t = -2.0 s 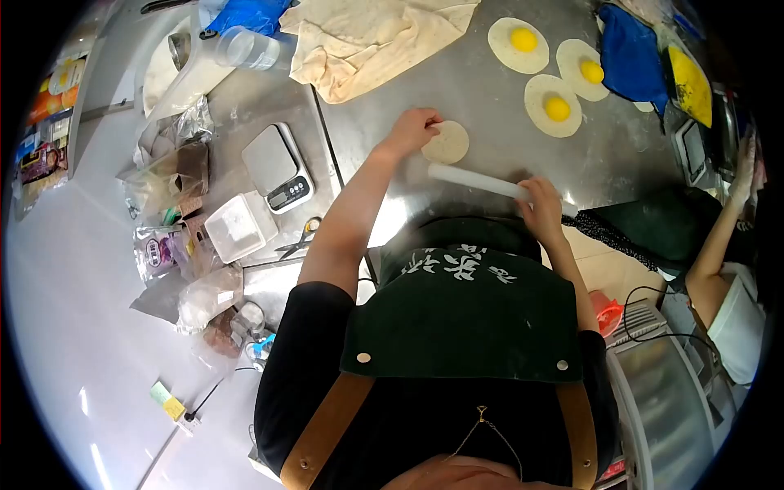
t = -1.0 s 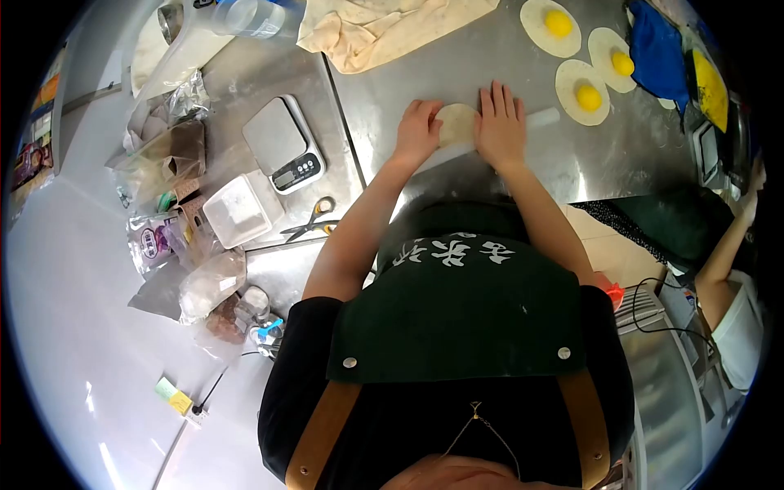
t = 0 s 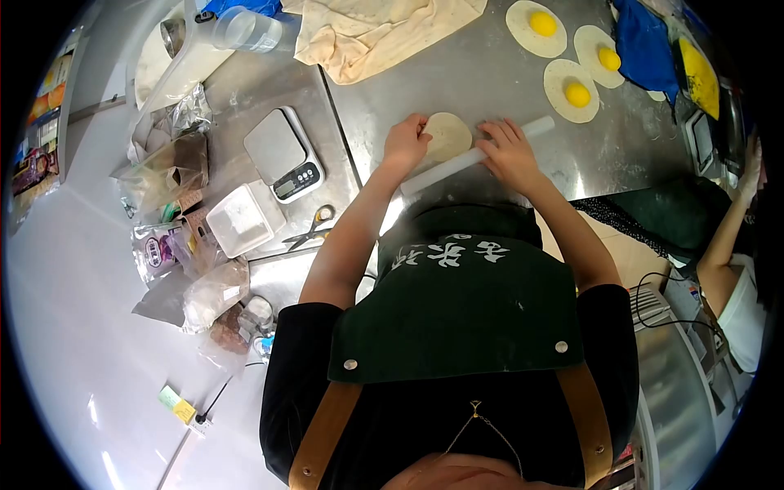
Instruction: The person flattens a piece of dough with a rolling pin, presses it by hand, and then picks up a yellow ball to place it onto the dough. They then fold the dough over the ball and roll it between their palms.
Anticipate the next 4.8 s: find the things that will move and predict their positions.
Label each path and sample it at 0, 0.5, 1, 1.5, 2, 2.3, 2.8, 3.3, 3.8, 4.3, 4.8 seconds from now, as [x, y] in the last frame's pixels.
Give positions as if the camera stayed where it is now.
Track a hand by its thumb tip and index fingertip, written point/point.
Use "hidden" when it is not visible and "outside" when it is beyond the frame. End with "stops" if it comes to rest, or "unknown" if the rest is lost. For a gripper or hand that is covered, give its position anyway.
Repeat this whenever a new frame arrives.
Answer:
white rolling pin: [479, 154] [474, 150] [468, 142] [485, 170] [468, 140] [469, 149] [466, 146] [474, 163] [468, 155] [462, 143] [479, 176]
left hand: [429, 136]/[426, 126] [428, 129]/[423, 117] [439, 123]/[436, 115] [428, 140]/[426, 128] [419, 139]/[415, 128] [422, 130]/[419, 120] [430, 130]/[429, 121] [423, 141]/[417, 131] [421, 135]/[419, 126] [428, 122]/[428, 116] [428, 142]/[425, 132]
right hand: [485, 162]/[481, 144] [469, 129]/[473, 107] [459, 117]/[468, 89] [496, 175]/[492, 160] [457, 126]/[465, 108] [468, 137]/[472, 111] [457, 126]/[463, 98] [487, 167]/[483, 152] [467, 133]/[470, 111] [456, 117]/[461, 91] [494, 179]/[489, 165]

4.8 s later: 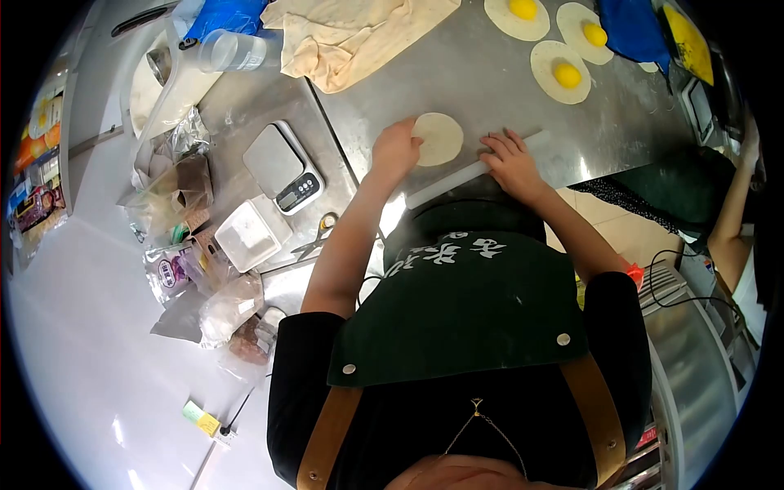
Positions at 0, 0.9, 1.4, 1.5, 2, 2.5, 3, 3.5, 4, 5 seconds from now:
white rolling pin: [477, 169] [455, 148] [463, 163] [467, 170] [456, 153] [453, 150] [462, 167] [462, 151] [456, 146] [463, 153]
left hand: [421, 140]/[416, 130] [418, 123]/[414, 115] [418, 136]/[418, 129] [422, 143]/[421, 136] [406, 152]/[403, 140] [411, 132]/[408, 123] [421, 141]/[420, 133] [410, 145]/[408, 133] [411, 129]/[413, 120] [411, 135]/[412, 127]
right hand: [491, 171]/[485, 157] [447, 119]/[451, 92] [468, 163]/[464, 136] [480, 172]/[472, 153] [456, 148]/[456, 130] [442, 121]/[444, 94] [472, 170]/[467, 147] [470, 153]/[470, 136] [451, 118]/[454, 90] [472, 158]/[469, 140]

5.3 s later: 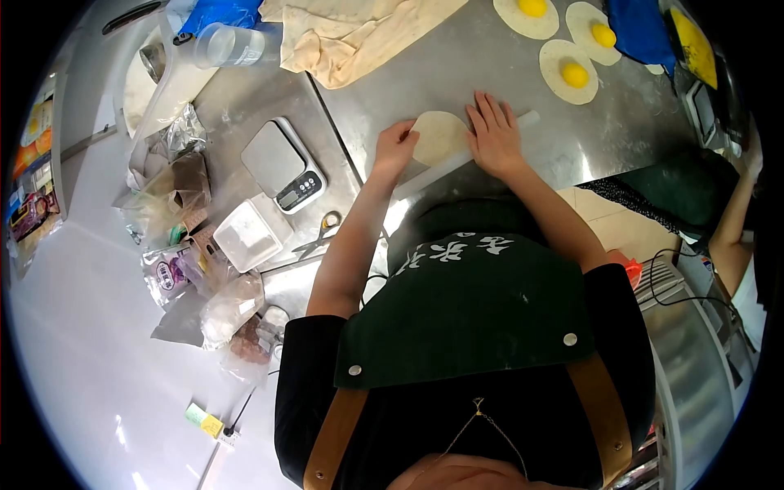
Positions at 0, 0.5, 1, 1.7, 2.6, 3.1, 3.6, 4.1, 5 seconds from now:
white rolling pin: [467, 154] [473, 165] [464, 151] [458, 146] [454, 152] [448, 144] [478, 169] [456, 159] [468, 174]
left hand: [415, 132]/[418, 125] [435, 135]/[428, 126] [416, 134]/[416, 128] [424, 122]/[425, 112] [407, 139]/[410, 126] [414, 130]/[416, 118] [414, 147]/[411, 130] [414, 132]/[416, 116] [430, 141]/[432, 125]
right hand: [466, 128]/[469, 106] [483, 164]/[481, 138] [468, 141]/[469, 120] [456, 113]/[462, 83] [466, 146]/[463, 128] [442, 106]/[447, 76] [503, 169]/[497, 154] [462, 134]/[466, 110] [490, 175]/[484, 158]

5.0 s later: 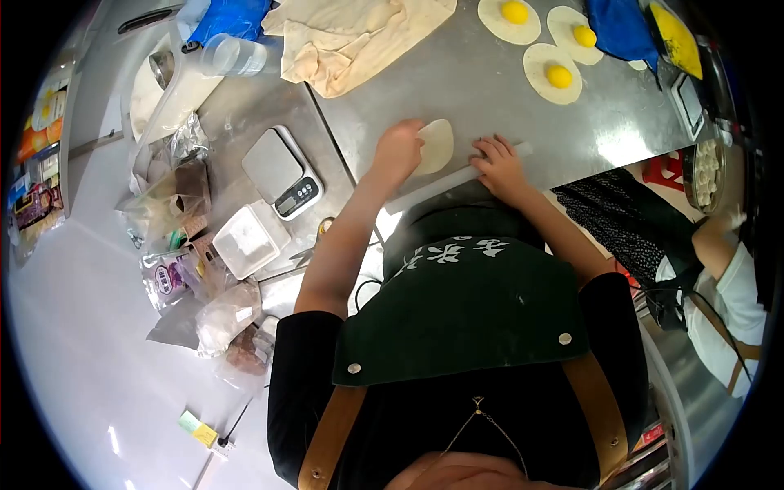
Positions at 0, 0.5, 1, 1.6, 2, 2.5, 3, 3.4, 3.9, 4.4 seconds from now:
white rolling pin: [459, 176] [453, 146] [451, 154] [462, 176] [454, 152] [446, 147] [444, 147] [467, 175] [446, 158] [452, 170]
left hand: [420, 143]/[422, 128] [410, 143]/[406, 124] [412, 122]/[413, 112] [432, 139]/[428, 134] [410, 137]/[408, 129] [408, 131]/[410, 123] [418, 129]/[417, 121] [420, 138]/[421, 129] [403, 138]/[405, 130] [413, 142]/[410, 136]
right hand: [480, 176]/[474, 160] [458, 129]/[461, 109] [458, 123]/[462, 96] [490, 172]/[484, 152] [475, 150]/[473, 134] [446, 112]/[451, 85] [438, 118]/[445, 86] [495, 171]/[492, 156] [451, 135]/[455, 113] [468, 171]/[467, 149]

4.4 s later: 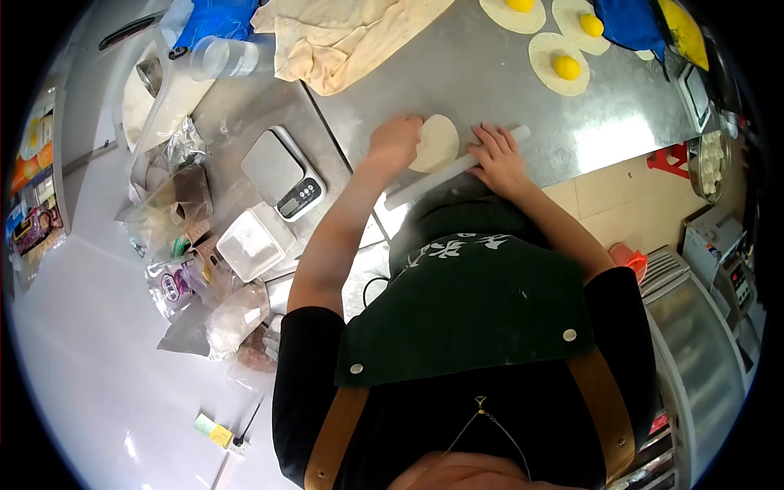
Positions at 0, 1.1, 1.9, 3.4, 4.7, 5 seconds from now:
plain round dough sheet: [430, 143] [435, 135] [438, 130] [440, 125] [446, 128] [437, 133]
white rolling pin: [458, 167] [454, 141] [459, 143] [472, 151] [470, 158] [479, 170]
left hand: [417, 139]/[413, 132] [426, 122]/[427, 112] [412, 128]/[415, 131] [411, 128]/[408, 122] [432, 125]/[425, 119] [417, 136]/[416, 122]
right hand: [474, 167]/[473, 145] [456, 105]/[459, 77] [467, 126]/[468, 107] [491, 152]/[490, 135] [488, 156]/[483, 131] [509, 165]/[506, 149]

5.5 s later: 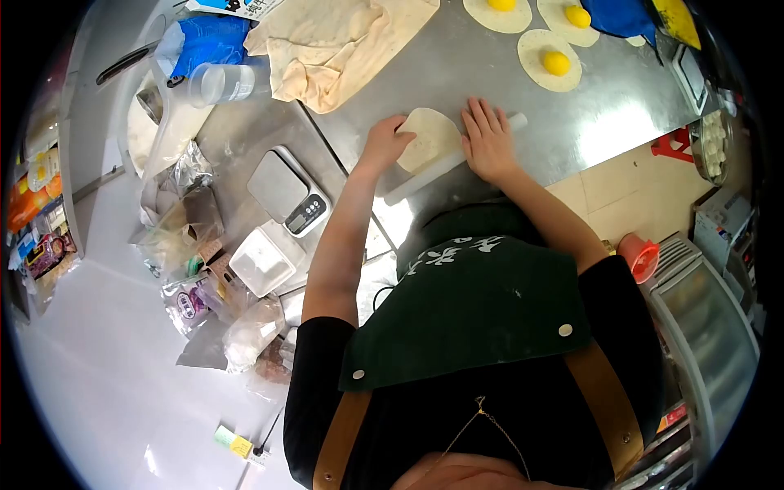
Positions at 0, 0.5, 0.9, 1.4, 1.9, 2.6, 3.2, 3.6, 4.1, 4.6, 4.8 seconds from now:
white rolling pin: [456, 158] [457, 162] [471, 170] [462, 156] [467, 162] [460, 145] [451, 137] [470, 169] [470, 151] [452, 140] [460, 152]
left hand: [412, 134]/[412, 123] [416, 136]/[411, 128] [418, 141]/[413, 134] [413, 133]/[414, 128] [429, 134]/[423, 126] [412, 134]/[413, 133] [421, 119]/[420, 116] [428, 132]/[423, 122] [414, 140]/[410, 130] [411, 123]/[416, 113] [417, 122]/[419, 116]
right hand: [463, 134]/[465, 110] [465, 154]/[465, 128] [503, 169]/[501, 152] [466, 128]/[468, 105] [477, 156]/[476, 132] [458, 120]/[464, 99] [446, 99]/[454, 69] [487, 169]/[484, 149] [485, 152]/[484, 134] [446, 100]/[450, 72] [461, 125]/[465, 94]

